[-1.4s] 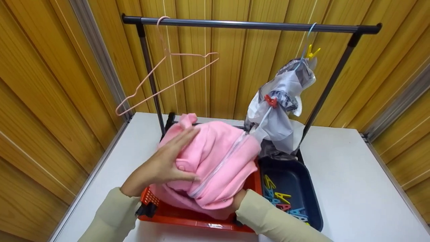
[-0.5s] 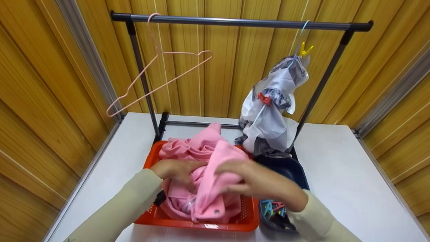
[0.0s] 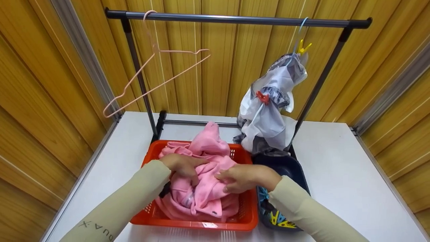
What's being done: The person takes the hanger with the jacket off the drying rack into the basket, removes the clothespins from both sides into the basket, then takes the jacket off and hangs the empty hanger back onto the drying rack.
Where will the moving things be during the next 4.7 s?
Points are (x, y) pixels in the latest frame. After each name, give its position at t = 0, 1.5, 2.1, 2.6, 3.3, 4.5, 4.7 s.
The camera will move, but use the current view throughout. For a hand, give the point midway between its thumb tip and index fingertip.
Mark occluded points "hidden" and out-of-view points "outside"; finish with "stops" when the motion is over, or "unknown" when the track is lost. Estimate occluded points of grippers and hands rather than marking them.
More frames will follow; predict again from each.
pink jacket: (202, 178) (207, 184) (207, 184) (208, 184) (211, 182) (218, 185) (218, 185)
left hand: (211, 177) (216, 192) (216, 192) (216, 193) (221, 186) (262, 114) (266, 113)
right hand: (224, 190) (211, 163) (218, 171) (218, 169) (228, 162) (261, 162) (265, 163)

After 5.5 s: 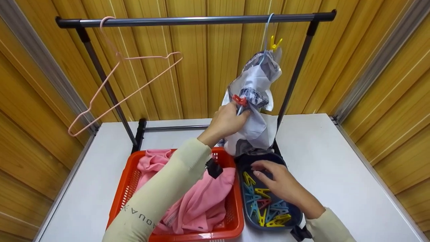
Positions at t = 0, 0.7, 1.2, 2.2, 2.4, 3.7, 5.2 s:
white and gray patterned jacket: (253, 104) (253, 102) (248, 100) (243, 101) (242, 103) (235, 113) (232, 123)
light blue hanger: (263, 51) (263, 48) (256, 43) (250, 42) (250, 46) (244, 63) (246, 91)
yellow clothespin: (275, 44) (274, 42) (268, 34) (265, 31) (264, 33) (260, 49) (265, 76)
red clothespin: (239, 100) (242, 98) (233, 94) (222, 97) (220, 101) (207, 121) (203, 141)
left hand: (249, 113) (247, 110) (240, 104) (230, 106) (227, 110) (215, 126) (207, 145)
right hand: (256, 171) (258, 172) (257, 172) (257, 172) (258, 172) (264, 167) (274, 159)

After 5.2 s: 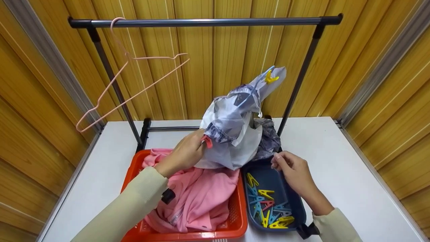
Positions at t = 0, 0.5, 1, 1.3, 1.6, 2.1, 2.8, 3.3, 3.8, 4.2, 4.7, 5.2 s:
white and gray patterned jacket: (236, 124) (236, 128) (238, 132) (239, 133) (240, 134) (243, 137) (246, 138) (245, 138) stops
light blue hanger: (252, 92) (256, 106) (259, 120) (263, 125) (265, 134) (267, 148) (269, 157) (268, 155) (267, 150) (266, 146) stops
yellow clothespin: (271, 78) (276, 90) (279, 104) (281, 112) (284, 119) (289, 134) (291, 140) (290, 139) (294, 144) (292, 147) (283, 163) (274, 168)
red clothespin: (208, 141) (207, 148) (206, 155) (207, 158) (208, 161) (209, 168) (210, 172) (209, 172) (209, 170) stops
left hand: (212, 145) (213, 149) (212, 147) (211, 148) (211, 150) (213, 156) (211, 157) (211, 157) (213, 156) stops
right hand: (277, 160) (284, 157) (290, 156) (294, 155) (298, 152) (304, 150) (301, 152) (299, 153) (299, 156) (297, 159) (292, 168) (284, 175)

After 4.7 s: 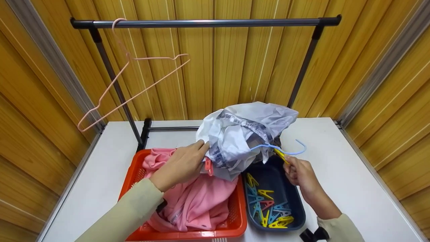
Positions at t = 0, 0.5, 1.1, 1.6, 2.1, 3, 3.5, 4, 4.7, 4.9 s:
white and gray patterned jacket: (242, 136) (242, 137) (242, 136) (243, 134) (241, 134) (236, 129) stops
light blue hanger: (266, 145) (266, 145) (268, 144) (272, 138) (270, 138) (266, 125) stops
yellow clothespin: (281, 155) (273, 161) (262, 181) stops
red clothespin: (210, 167) (209, 167) (212, 166) (218, 162) (215, 163) (217, 156) stops
left hand: (213, 154) (213, 153) (213, 152) (215, 149) (212, 150) stops
right hand: (291, 166) (283, 174) (274, 180) (268, 177) (260, 179) (241, 178) (232, 172) (226, 168) (229, 169) (230, 170)

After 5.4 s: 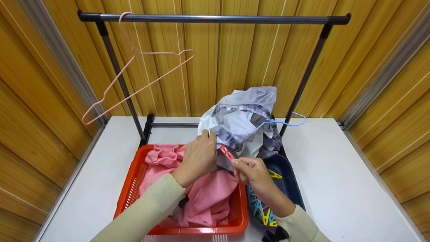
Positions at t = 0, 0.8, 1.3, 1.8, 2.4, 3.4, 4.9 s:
white and gray patterned jacket: (241, 125) (240, 126) (239, 126) (239, 126) (239, 126) (241, 132) (248, 137)
light blue hanger: (270, 121) (269, 121) (268, 120) (268, 120) (269, 121) (270, 143) (269, 164)
red clothespin: (227, 154) (242, 161) (253, 167) (263, 170) (268, 180) stops
left hand: (217, 142) (215, 142) (213, 141) (213, 142) (213, 142) (214, 149) (222, 155)
right hand: (239, 170) (253, 178) (263, 181) (274, 182) (285, 173) (285, 166) (279, 176)

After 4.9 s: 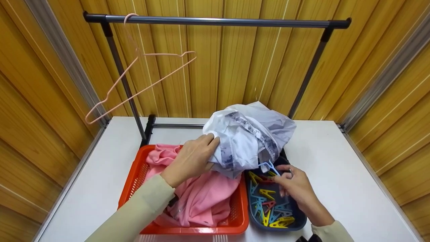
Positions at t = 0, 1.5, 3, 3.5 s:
left hand: (221, 154) (260, 160) (242, 155) (237, 145)

